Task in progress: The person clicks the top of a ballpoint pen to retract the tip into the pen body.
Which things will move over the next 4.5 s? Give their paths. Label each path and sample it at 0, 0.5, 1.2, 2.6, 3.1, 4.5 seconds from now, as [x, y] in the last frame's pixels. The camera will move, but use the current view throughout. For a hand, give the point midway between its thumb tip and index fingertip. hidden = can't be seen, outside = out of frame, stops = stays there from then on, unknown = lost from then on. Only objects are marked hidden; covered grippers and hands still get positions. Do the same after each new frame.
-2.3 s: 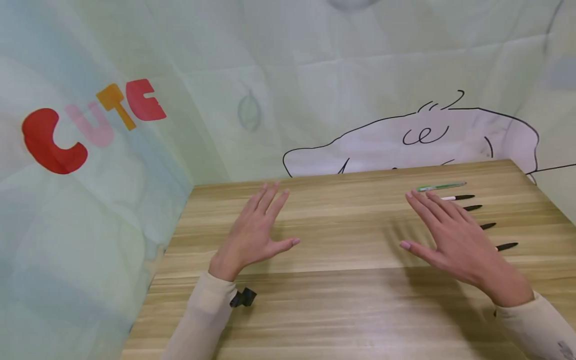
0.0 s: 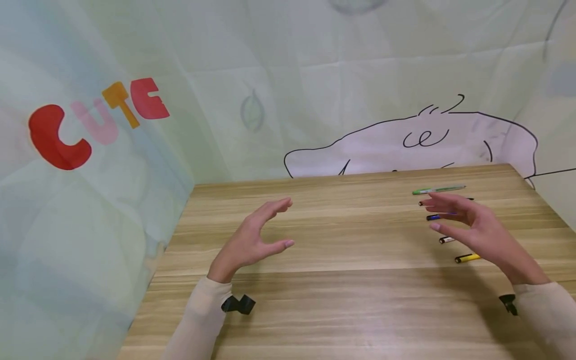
right hand: [417, 209] [422, 200] [429, 193] [432, 188] [428, 188] [424, 190]

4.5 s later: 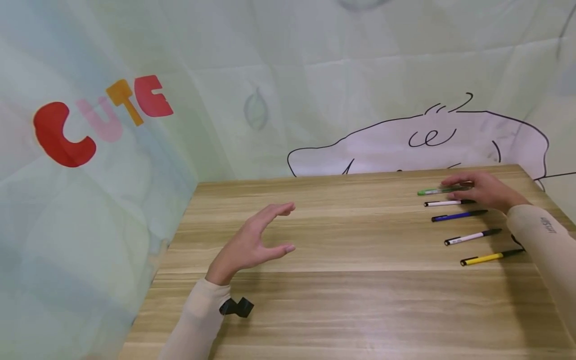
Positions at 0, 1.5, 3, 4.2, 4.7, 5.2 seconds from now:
green ballpoint pen: [441, 190] [441, 182] [440, 179] [431, 186] [428, 189] [423, 191]
left hand: [283, 225] [282, 227] [285, 227] [292, 223] [301, 217] [313, 209]
right hand: [430, 191] [432, 186] [425, 184] [418, 189] [414, 193] [410, 194]

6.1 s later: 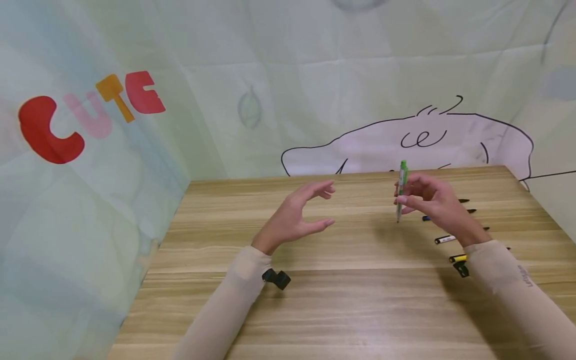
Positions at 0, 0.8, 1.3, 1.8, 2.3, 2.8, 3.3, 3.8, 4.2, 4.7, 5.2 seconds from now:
green ballpoint pen: [401, 191] [386, 192] [376, 193] [368, 193] [364, 193] [362, 195] [360, 196] [358, 196] [358, 197] [355, 198] [353, 200]
left hand: [323, 202] [332, 196] [336, 191] [340, 188] [343, 188] [343, 188] [348, 191] [349, 193] [348, 194] [344, 195] [342, 196]
right hand: [387, 194] [372, 195] [362, 194] [354, 194] [350, 194] [348, 196] [345, 199] [344, 199] [344, 198] [341, 198] [339, 199]

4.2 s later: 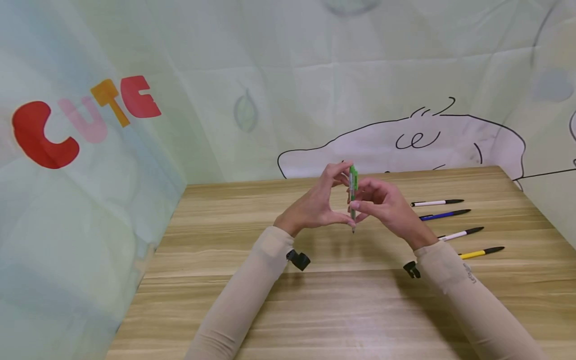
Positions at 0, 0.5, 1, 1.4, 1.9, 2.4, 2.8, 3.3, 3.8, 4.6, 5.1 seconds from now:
green ballpoint pen: [353, 198] [350, 200] [348, 201] [348, 202] [346, 199] [347, 198] [347, 199] [349, 200] [357, 200] [380, 198] [397, 196]
left hand: [342, 196] [339, 196] [337, 198] [337, 197] [337, 195] [336, 194] [336, 194] [329, 193] [313, 200] [275, 214] [264, 219]
right hand: [339, 199] [335, 200] [334, 201] [334, 200] [333, 201] [333, 200] [334, 200] [336, 201] [344, 201] [365, 199] [382, 193]

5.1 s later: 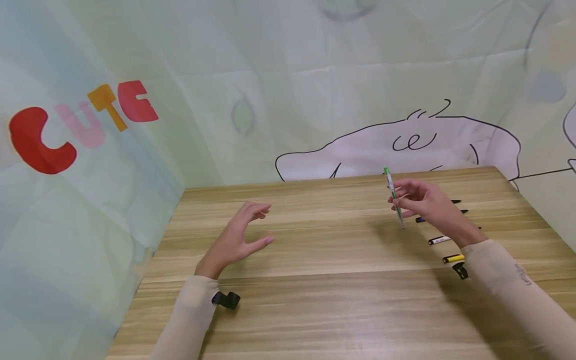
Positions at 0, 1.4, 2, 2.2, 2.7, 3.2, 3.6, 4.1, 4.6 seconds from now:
green ballpoint pen: [394, 197] [424, 190] [426, 186] [426, 186] [428, 187] [427, 190] stops
left hand: [262, 222] [244, 233] [243, 235] stops
right hand: [379, 195] [406, 188] [410, 186] [411, 186] [415, 188] stops

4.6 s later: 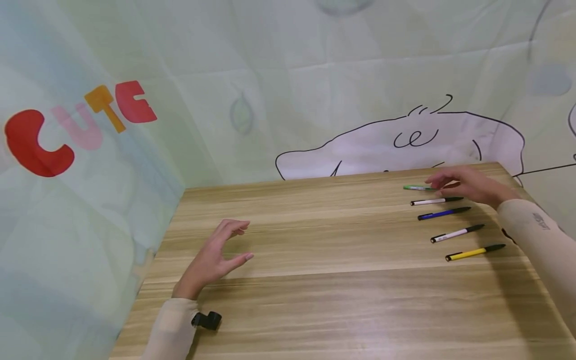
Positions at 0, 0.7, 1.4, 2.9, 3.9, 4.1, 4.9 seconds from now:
white pen with black grip: [436, 201] [436, 201] [435, 202] [437, 200] [437, 190] [435, 187] [426, 184]
left hand: [241, 239] [240, 241] [239, 242] [243, 239] [250, 236] [251, 234] [264, 228]
right hand: [418, 188] [418, 198] [418, 201] [421, 201] [420, 190] [419, 188] [411, 185]

